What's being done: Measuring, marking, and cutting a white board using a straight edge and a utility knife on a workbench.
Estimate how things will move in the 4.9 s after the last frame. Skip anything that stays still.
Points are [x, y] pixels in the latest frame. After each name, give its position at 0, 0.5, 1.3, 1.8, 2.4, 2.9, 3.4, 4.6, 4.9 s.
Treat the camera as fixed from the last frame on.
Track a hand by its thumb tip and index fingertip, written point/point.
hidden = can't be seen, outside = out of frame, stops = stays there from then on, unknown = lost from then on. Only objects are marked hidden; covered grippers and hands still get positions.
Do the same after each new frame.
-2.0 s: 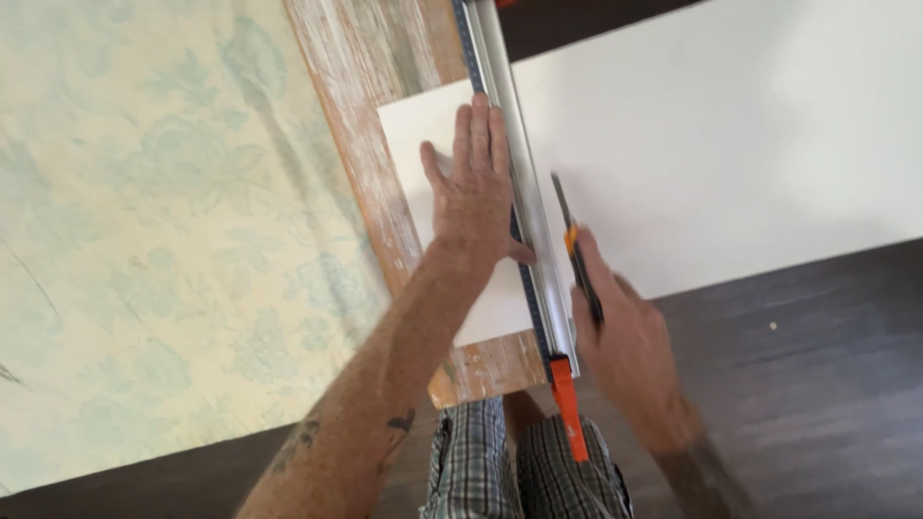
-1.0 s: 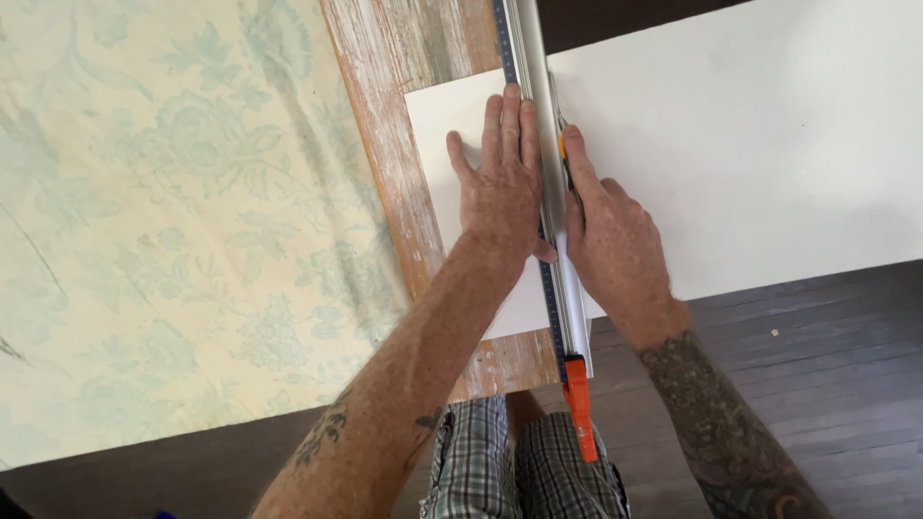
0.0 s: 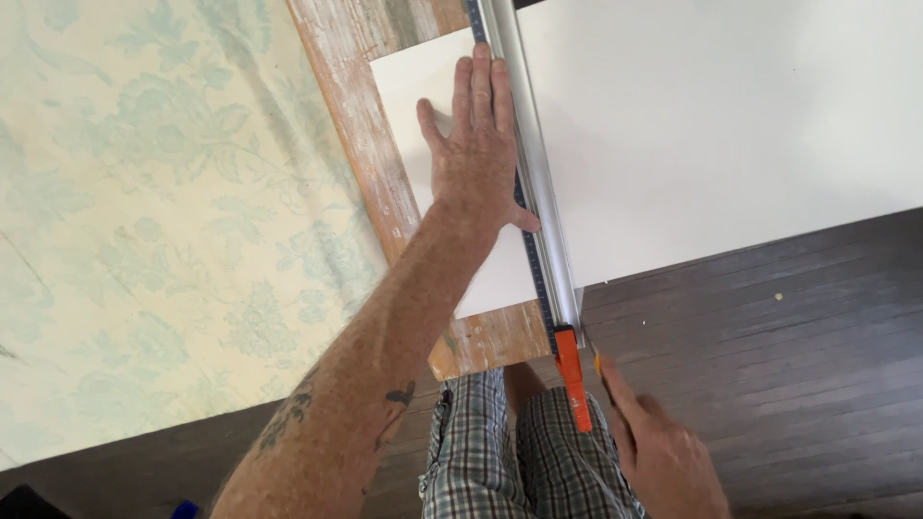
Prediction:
orange and black utility knife: [600, 375] [575, 158] [546, 144] [586, 325] [593, 211] [544, 98] [541, 110] [633, 336] [552, 113]
right hand: [611, 420]/[609, 357] [566, 186]/[580, 110] [551, 177]/[548, 104] [590, 360]/[592, 299] [586, 243]/[595, 169] [545, 130]/[542, 47] [543, 142]/[540, 63] [627, 373]/[636, 293] [547, 145]/[547, 59]

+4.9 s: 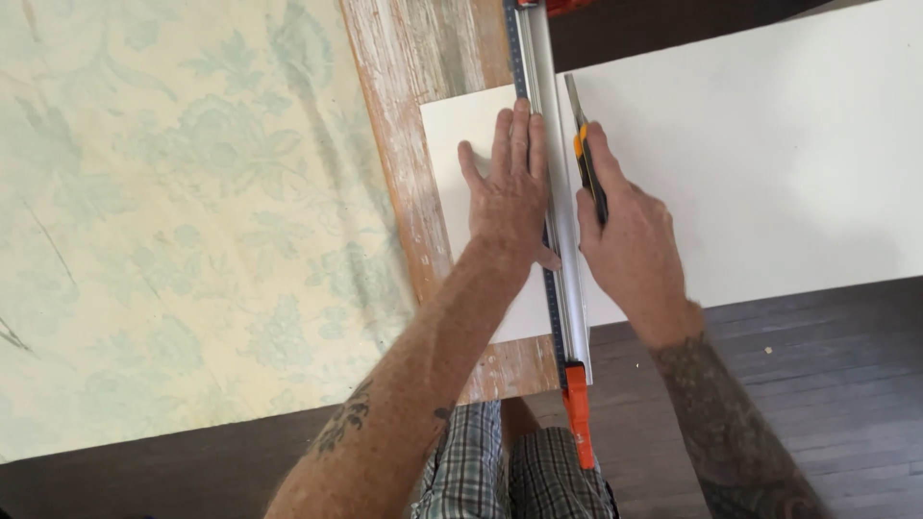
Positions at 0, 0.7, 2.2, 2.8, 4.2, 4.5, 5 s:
orange and black utility knife: [587, 167] [572, 151] [641, 391] [577, 153] [615, 435] [633, 328] [576, 149]
right hand: [580, 195]/[587, 122] [569, 181]/[575, 109] [632, 423]/[649, 353] [577, 178]/[580, 115] [615, 465]/[617, 400] [623, 358]/[637, 290] [577, 176]/[579, 110]

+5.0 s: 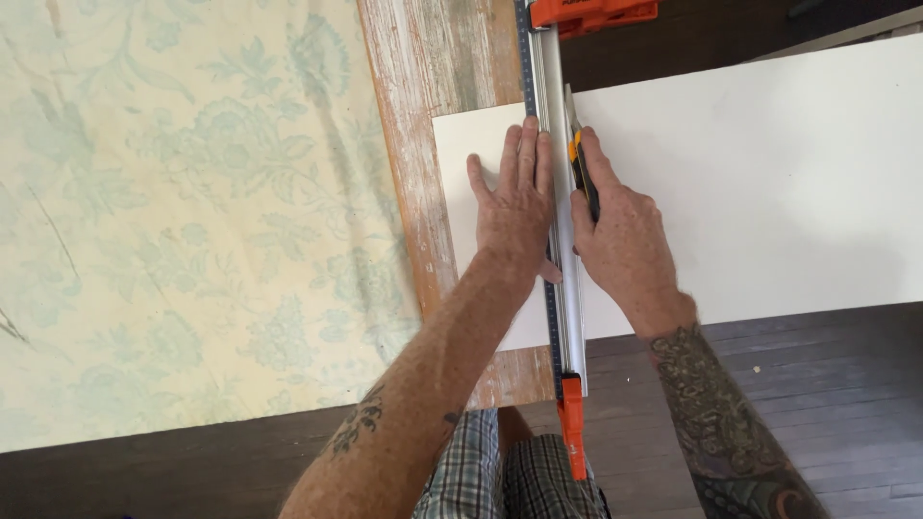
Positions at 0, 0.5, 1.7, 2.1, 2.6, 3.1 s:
orange and black utility knife: [581, 169] [588, 265] [582, 166] [581, 173] [589, 311] [680, 487]
right hand: [581, 195]/[586, 131] [585, 295]/[587, 233] [581, 195]/[585, 126] [578, 202]/[582, 134] [588, 337]/[599, 280] [665, 518]/[690, 459]

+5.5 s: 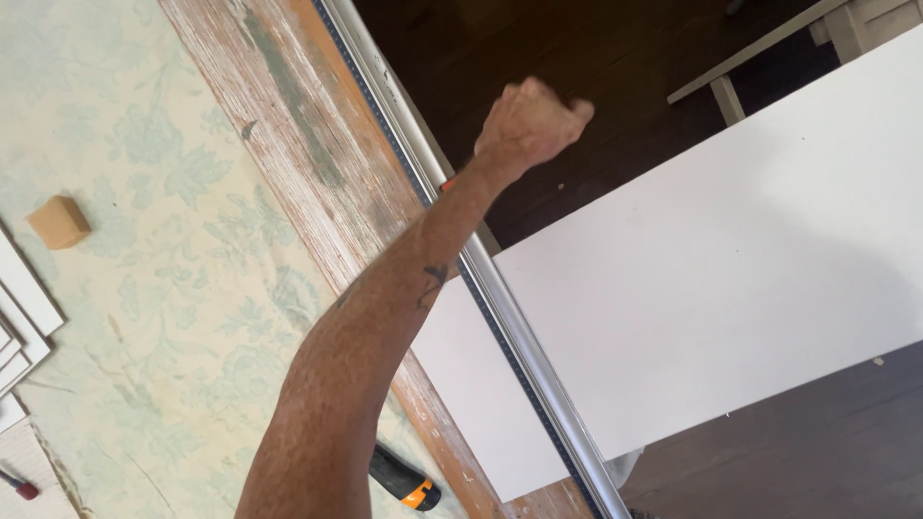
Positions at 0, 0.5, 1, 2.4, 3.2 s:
long aluminum straight edge: [469, 252] [469, 252] [469, 252] [239, 370] [130, 360]
orange spring clamp: [483, 159] [440, 151] outside outside hidden
long white board: [721, 274] [721, 274] [721, 274] [721, 274] [834, 256]
left hand: [578, 114]/[559, 140] [481, 166]/[478, 153] outside [378, 496]/[374, 498] [498, 400]/[435, 365]

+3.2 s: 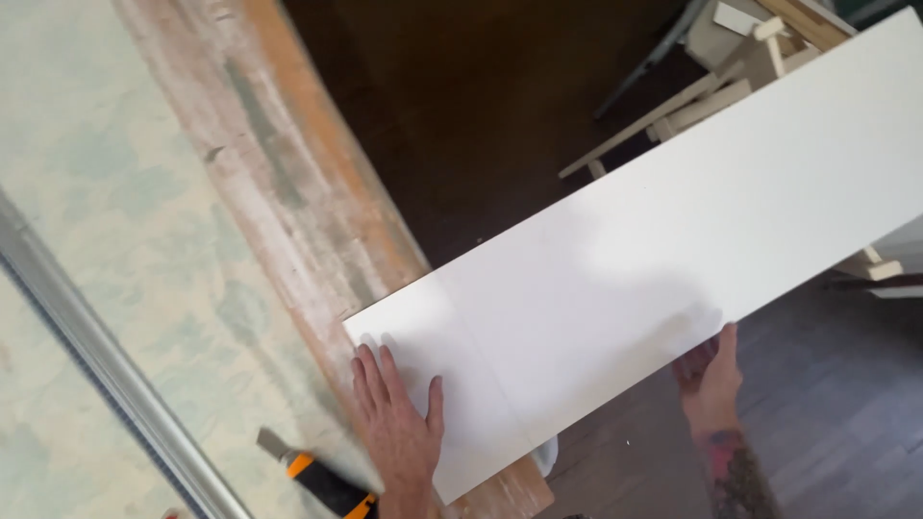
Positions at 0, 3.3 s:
long white board: [663, 257] [608, 428]
left hand: [437, 382]/[382, 351] [469, 361]/[437, 327]
right hand: [729, 320]/[707, 328] [867, 386]/[886, 398]

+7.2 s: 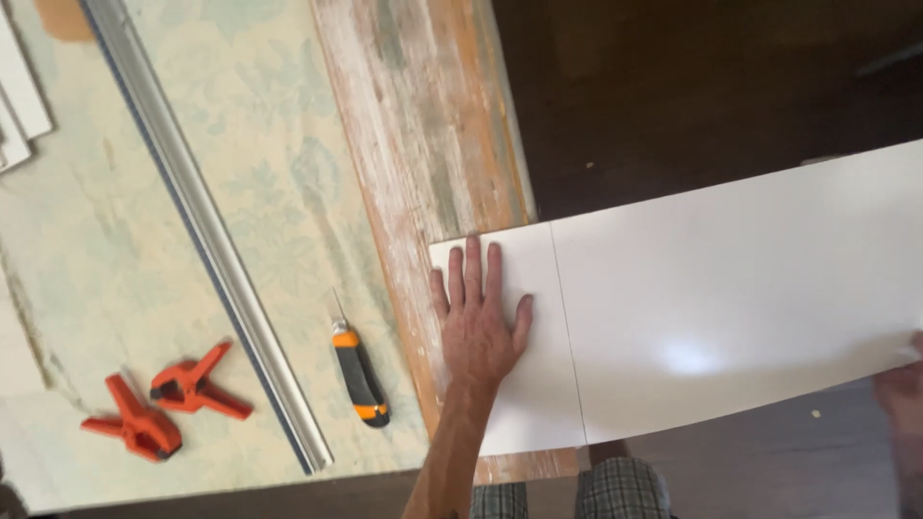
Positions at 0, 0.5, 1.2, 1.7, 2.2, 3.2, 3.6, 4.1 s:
orange and black utility knife: [358, 373] [358, 373] [358, 373] [347, 349] [484, 342] [559, 291] stops
long white board: [707, 303] [697, 294] [677, 302] [695, 287] [709, 290] [683, 298] [676, 300] [674, 302]
right hand: [863, 372]/[888, 333] [810, 336]/[809, 330] [465, 401]/[483, 405] [328, 351]/[327, 346] [513, 384]/[507, 313] [556, 325]/[563, 271] [552, 328]/[558, 273] [552, 330]/[557, 275]

